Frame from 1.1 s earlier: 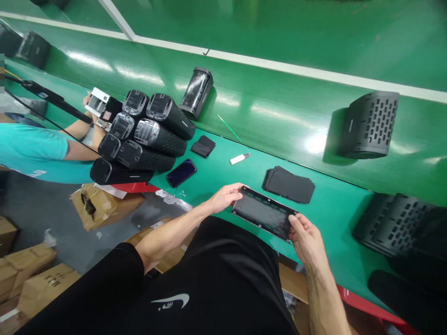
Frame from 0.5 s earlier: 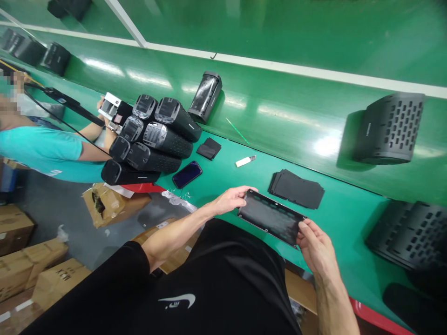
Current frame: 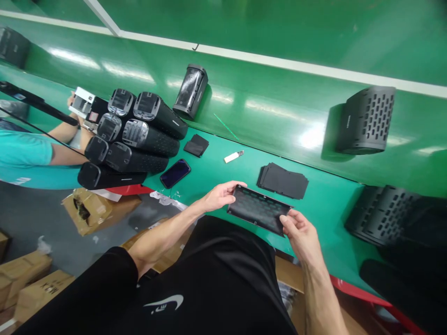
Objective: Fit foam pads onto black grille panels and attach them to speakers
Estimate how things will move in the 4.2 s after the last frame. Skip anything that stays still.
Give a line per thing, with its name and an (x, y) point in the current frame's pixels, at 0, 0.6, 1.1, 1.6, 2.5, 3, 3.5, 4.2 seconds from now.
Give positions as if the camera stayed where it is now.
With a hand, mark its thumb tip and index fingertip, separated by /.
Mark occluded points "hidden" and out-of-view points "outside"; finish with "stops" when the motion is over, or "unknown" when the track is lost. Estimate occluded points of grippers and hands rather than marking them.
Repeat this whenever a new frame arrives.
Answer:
black perforated grille panel: (259, 210) (259, 208) (260, 207) (262, 207) (231, 188) (201, 177) (212, 147) (243, 178)
thin black foam pad: (259, 211) (259, 209) (260, 208) (262, 208) (231, 188) (201, 177) (212, 147) hidden
black speaker housing: (191, 91) (191, 91) (191, 91) (191, 91) (191, 91) (210, 99) (250, 108) (259, 164)
left hand: (237, 202)/(247, 187) (240, 202)/(248, 188) (241, 201)/(249, 185) (242, 204)/(250, 185) (217, 171)/(246, 194) (184, 165)/(219, 172) (198, 139)/(225, 137) (234, 163)/(256, 148)
right hand: (282, 216)/(286, 214) (277, 222)/(281, 216) (274, 220)/(278, 214) (280, 212)/(281, 215) (248, 143)/(250, 159) (204, 112)/(209, 112) (242, 106)/(260, 91) (246, 175)/(283, 127)

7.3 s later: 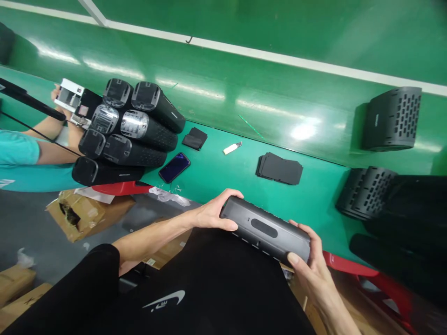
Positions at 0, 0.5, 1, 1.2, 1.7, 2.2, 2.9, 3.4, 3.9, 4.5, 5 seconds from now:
black perforated grille panel: (261, 247) (258, 244) (258, 234) (260, 224) (277, 186) (329, 86) (353, 94) stops
black speaker housing: (265, 230) (263, 229) (263, 219) (262, 214) (273, 190) (321, 92) (342, 98) stops
thin black foam pad: hidden hidden hidden hidden (278, 170) (278, 170) (277, 166) (278, 166) (278, 167) (325, 196) (362, 221)
left hand: (238, 228)/(242, 198) (233, 229)/(239, 197) (237, 215)/(243, 188) (241, 202)/(242, 189) (254, 189)/(251, 160) (270, 151)/(267, 152) (265, 164)/(261, 164) (271, 165)/(261, 162) (267, 165)/(259, 163) (266, 162)/(258, 161) (264, 160)/(258, 160)
right hand: (292, 251)/(298, 225) (284, 256)/(297, 226) (286, 240)/(293, 216) (285, 228)/(288, 213) (296, 202)/(283, 200) (342, 105)/(313, 118) (280, 165)/(274, 173) (278, 167)/(274, 172) (286, 168)/(282, 175) (356, 203)/(349, 209) (392, 196)/(389, 205)

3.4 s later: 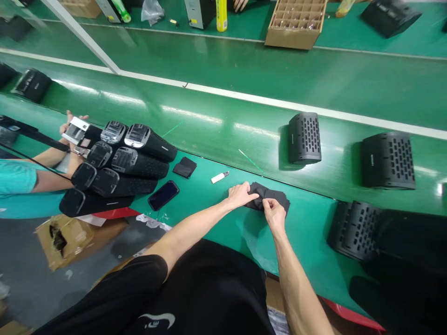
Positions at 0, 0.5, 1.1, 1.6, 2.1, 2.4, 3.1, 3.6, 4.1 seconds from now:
thin black foam pad: (265, 197) (265, 198) (314, 232) (354, 265) (339, 256) (330, 276) (258, 240) (243, 229) (236, 233)
black perforated grille panel: (347, 228) (347, 228) (347, 228) (347, 228) (350, 223) (347, 235) (242, 229) (238, 223) (237, 227)
left hand: (258, 196)/(249, 192) (255, 195)/(247, 192) (254, 192)/(247, 190) (252, 190)/(246, 190) (251, 189)/(245, 190) (253, 190)/(250, 184) (231, 224)/(226, 213) (237, 236)/(236, 236) (234, 224)/(234, 225)
right hand: (264, 199)/(263, 202) (272, 200)/(271, 206) (343, 244)/(339, 249) (379, 238)/(379, 248) (341, 235)/(369, 245) (337, 253)/(346, 247) (266, 233)/(266, 231) (264, 225)/(254, 224) (242, 233)/(248, 222)

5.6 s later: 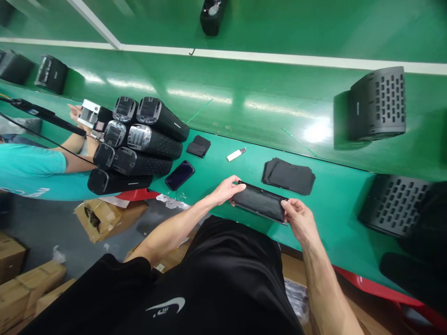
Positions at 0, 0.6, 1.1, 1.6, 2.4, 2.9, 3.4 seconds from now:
thin black foam pad: (259, 203) (266, 207) (270, 207) stops
black perforated grille panel: (259, 203) (266, 206) (270, 207) stops
left hand: (246, 186)/(241, 185) (247, 187)/(245, 184) (248, 191)/(248, 184) (248, 193)/(249, 182) (245, 194)/(248, 181) stops
right hand: (283, 200)/(286, 205) (293, 208)/(298, 207) (297, 208)/(302, 208) (297, 207)/(301, 207) (294, 206)/(299, 205) (297, 209)/(303, 205) (301, 209)/(305, 204)

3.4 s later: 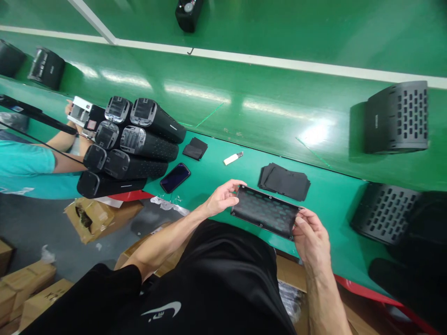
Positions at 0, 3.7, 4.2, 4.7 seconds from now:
thin black foam pad: (265, 212) (257, 200) hidden hidden
black perforated grille panel: (265, 211) (252, 201) (246, 213) (253, 207)
black speaker housing: hidden (285, 221) (272, 207) (270, 198)
left hand: (240, 202)/(246, 186) (240, 186)/(269, 194) (245, 193)/(271, 180) (249, 184)/(260, 168)
right hand: (296, 217)/(299, 211) (276, 229)/(316, 194) (262, 210)/(307, 177) (256, 221)/(304, 184)

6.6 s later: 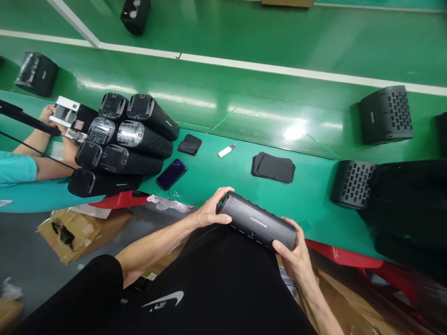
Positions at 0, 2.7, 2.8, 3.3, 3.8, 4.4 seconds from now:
black perforated grille panel: (251, 235) (330, 116) (330, 116) hidden hidden hidden
black speaker housing: (256, 221) (323, 121) (323, 121) hidden hidden hidden
clear plastic bag: hidden (254, 259) (254, 259) (254, 257) (242, 278) (236, 276)
plastic-wrapped grille panels: hidden (241, 262) (241, 262) (241, 262) (241, 263) (248, 276)
left hand: (232, 221)/(235, 191) (260, 261)/(253, 253) (258, 266)/(251, 257) (251, 271)/(248, 256) (246, 272)/(242, 268) (246, 274)/(245, 271)
right hand: (275, 239)/(284, 218) (245, 288)/(243, 286) (245, 271)/(242, 269) (244, 250)/(241, 249) (237, 260)/(235, 260) (234, 279)/(234, 277)

